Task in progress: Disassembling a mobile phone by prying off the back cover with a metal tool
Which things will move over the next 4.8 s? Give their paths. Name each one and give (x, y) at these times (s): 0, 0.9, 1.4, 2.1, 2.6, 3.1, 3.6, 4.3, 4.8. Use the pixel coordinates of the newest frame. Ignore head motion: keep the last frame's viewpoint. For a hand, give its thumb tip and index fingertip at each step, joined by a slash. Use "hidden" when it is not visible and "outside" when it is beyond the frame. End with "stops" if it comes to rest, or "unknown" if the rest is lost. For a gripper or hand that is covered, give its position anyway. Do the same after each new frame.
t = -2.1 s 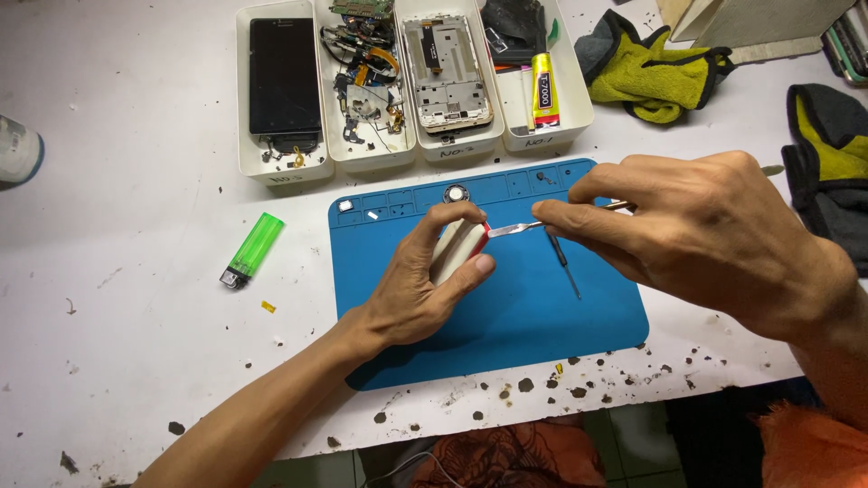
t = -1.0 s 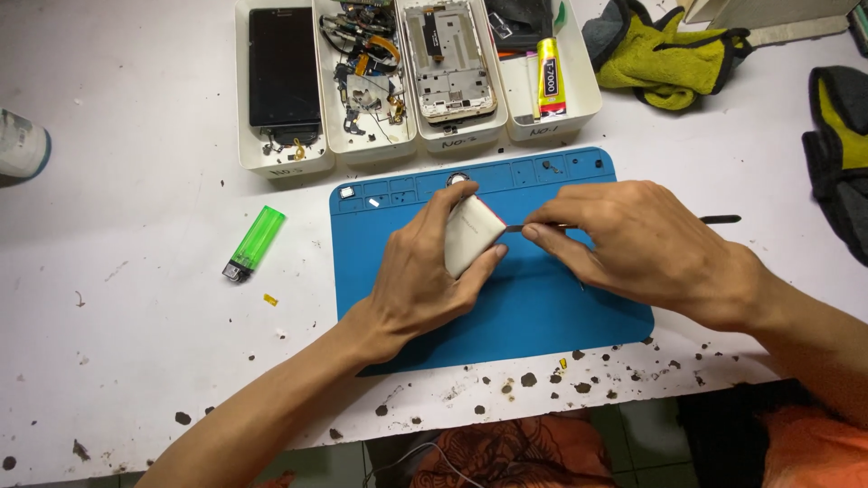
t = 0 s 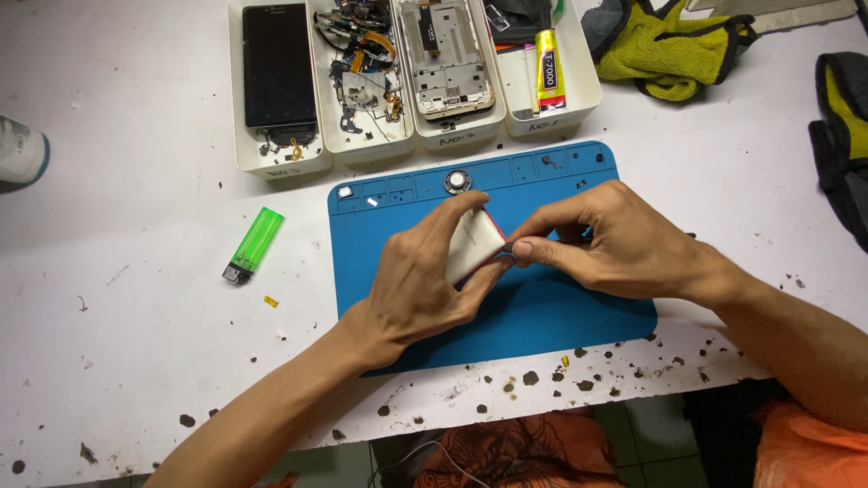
white and red mobile phone: (468, 248) (466, 250) (465, 250) (471, 270) (472, 276) (471, 273) (471, 274) (457, 266) (457, 265)
double-ended metal pry tool: (590, 240) (613, 214) (604, 218) (603, 212) (599, 215) (601, 215) (601, 213) (569, 198) (580, 238)
left hand: (507, 262)/(484, 199) (508, 266)/(465, 196) (505, 287)/(471, 216) (452, 233)/(513, 273) (454, 234)/(512, 268) (456, 232)/(511, 272) (453, 231)/(514, 253) (433, 222)/(498, 230) (458, 223)/(474, 222)
right hand: (517, 254)/(502, 252) (495, 239)/(555, 245) (495, 253)/(545, 246) (488, 264)/(550, 249) (489, 268)/(561, 260) (486, 271)/(554, 261) (490, 269)/(550, 247) (545, 209)/(506, 185) (546, 188)/(512, 168)

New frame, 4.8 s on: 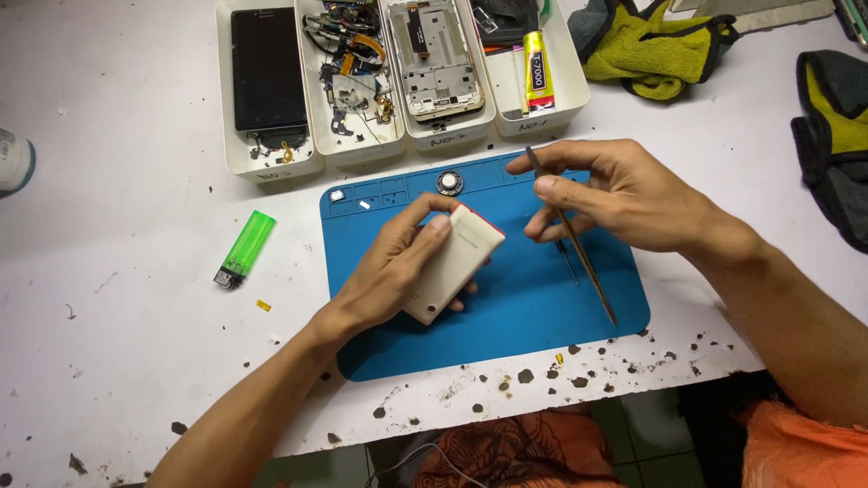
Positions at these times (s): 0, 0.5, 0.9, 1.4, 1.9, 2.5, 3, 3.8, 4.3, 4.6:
white and red mobile phone: (452, 266) (430, 246) (340, 212) (354, 227) (438, 269) (465, 260) stops
double-ended metal pry tool: (572, 237) (558, 211) (375, 292) (359, 299) (365, 279) stops
left hand: (452, 223)/(468, 222) (439, 231)/(449, 194) (335, 188)/(353, 146) (353, 204)/(380, 157) (462, 298)/(460, 223) (466, 284)/(489, 215) (469, 286)/(485, 239) (482, 280)/(488, 237) stops
right hand: (538, 188)/(504, 168) (555, 133)/(545, 134) (371, 230)/(369, 197) (376, 248)/(386, 262) (502, 271)/(455, 221) (510, 275)/(487, 232) (520, 285)/(492, 249) (523, 275)/(500, 257) (524, 262)/(496, 259) (519, 256)/(503, 233)

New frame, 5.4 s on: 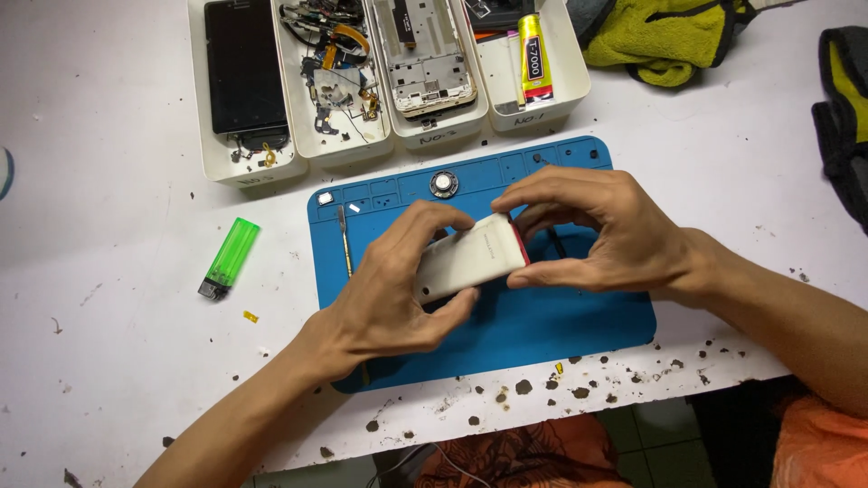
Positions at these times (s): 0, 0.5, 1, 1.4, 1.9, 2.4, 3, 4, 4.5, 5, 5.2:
white and red mobile phone: (469, 259) (483, 250) (485, 260) (491, 260) (498, 258) (498, 244) (466, 257) (449, 267) stops
left hand: (470, 290)/(470, 229) (482, 290)/(478, 222) (495, 292)/(497, 237) (493, 285)/(494, 264) (480, 286)/(492, 252) (466, 301)/(463, 208) (422, 298)/(423, 237) (413, 297)/(412, 267) (420, 289)/(419, 258) stops
right hand: (515, 290)/(495, 205) (499, 299)/(516, 196) (497, 295)/(512, 218) (493, 281)/(513, 216) (494, 285)/(509, 215) (521, 263)/(521, 187) (508, 279)/(488, 229) (440, 300)/(418, 253) (439, 285)/(415, 250) stops

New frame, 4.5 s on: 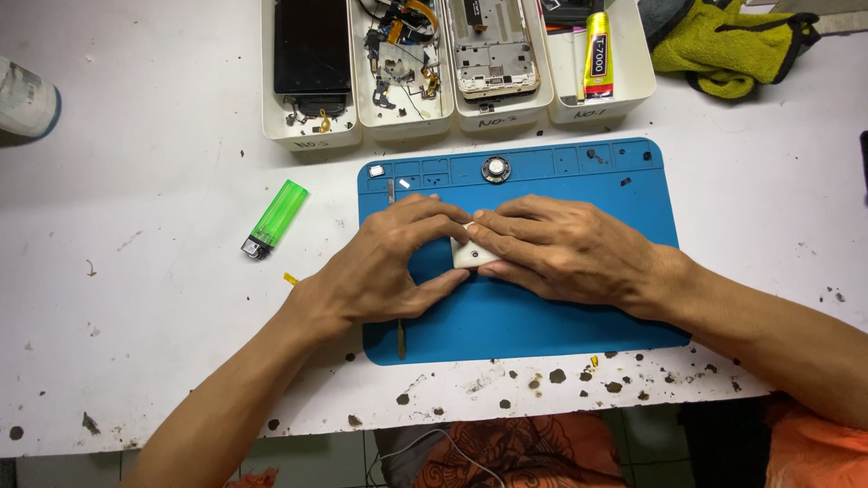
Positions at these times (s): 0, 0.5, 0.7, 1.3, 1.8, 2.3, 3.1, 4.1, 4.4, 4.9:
white and red mobile phone: (492, 247) (493, 247) (492, 249) (503, 246) (515, 243) (511, 242) (460, 214) (463, 207) (471, 212) (476, 216)
double-ended metal pry tool: (396, 268) (396, 268) (396, 268) (396, 268) (396, 268) (396, 268) (396, 268) (546, 307) (542, 259) (670, 167)
left hand: (466, 270)/(470, 238) (464, 274)/(468, 244) (466, 275)/(468, 245) (466, 278)/(465, 253) (469, 271)/(468, 243) (470, 266)/(471, 239) (416, 214)/(432, 193) (414, 210)/(449, 192) (422, 215)/(454, 199) (439, 217)/(458, 209)
right hand: (485, 268)/(467, 230) (483, 270)/(468, 232) (480, 271)/(469, 231) (473, 272)/(473, 236) (521, 277)/(495, 210) (526, 249)/(511, 226) (501, 283)/(496, 266) (532, 290)/(494, 285) (538, 268)/(510, 260) (564, 248)/(555, 231)

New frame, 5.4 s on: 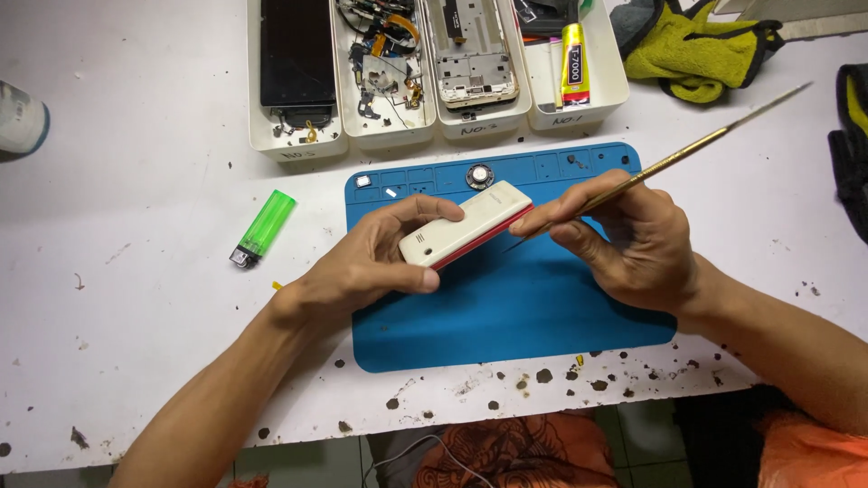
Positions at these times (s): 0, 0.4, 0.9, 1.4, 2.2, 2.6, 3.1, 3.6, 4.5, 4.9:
white and red mobile phone: (465, 226) (470, 227) (435, 214) (444, 206) (445, 217) stops
double-ended metal pry tool: (654, 169) (647, 158) (614, 160) (616, 151) (632, 193) (595, 157) (606, 161) (581, 159) (634, 230) (621, 200)
left hand: (436, 284)/(458, 222) (439, 235)/(459, 220) (439, 248)/(441, 197) (455, 234)/(451, 209) (459, 241)/(461, 217) (456, 248)/(448, 207) (459, 245)/(459, 216) (463, 252)/(461, 222) (462, 251)/(455, 216) (466, 251)/(448, 217)
right hand: (554, 232)/(552, 215) (563, 217)/(560, 200) (527, 220)/(537, 191) (533, 197)/(534, 183) (524, 230)/(533, 208) (522, 210)/(525, 195) (518, 217)/(524, 199) (517, 212)/(517, 203) (519, 249)/(525, 230) (510, 244)/(521, 220)

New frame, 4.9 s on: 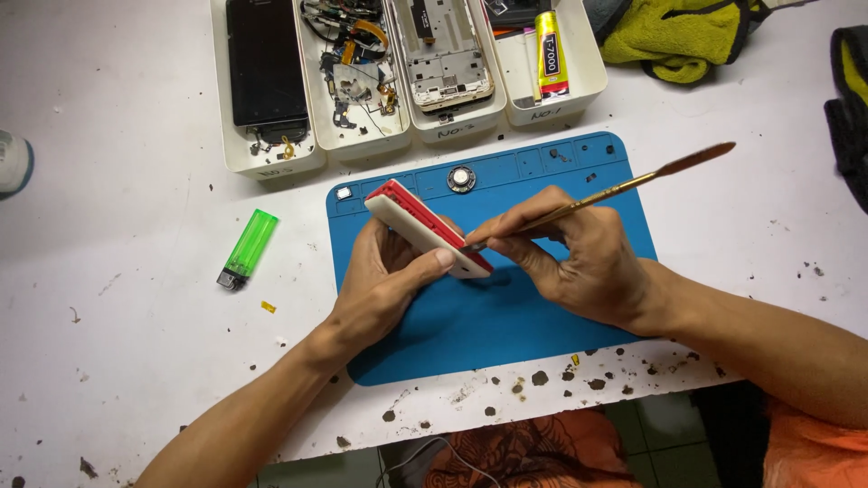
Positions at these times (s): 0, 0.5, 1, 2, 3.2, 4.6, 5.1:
double-ended metal pry tool: (598, 197) (582, 189) (571, 175) (593, 207) (583, 186) (557, 183) (573, 191)
left hand: (448, 258)/(429, 223) (451, 239)/(440, 242) (453, 241)/(446, 241) (455, 243)/(441, 233) (444, 236)/(431, 226) (441, 241)/(395, 209) (441, 241)/(390, 186)

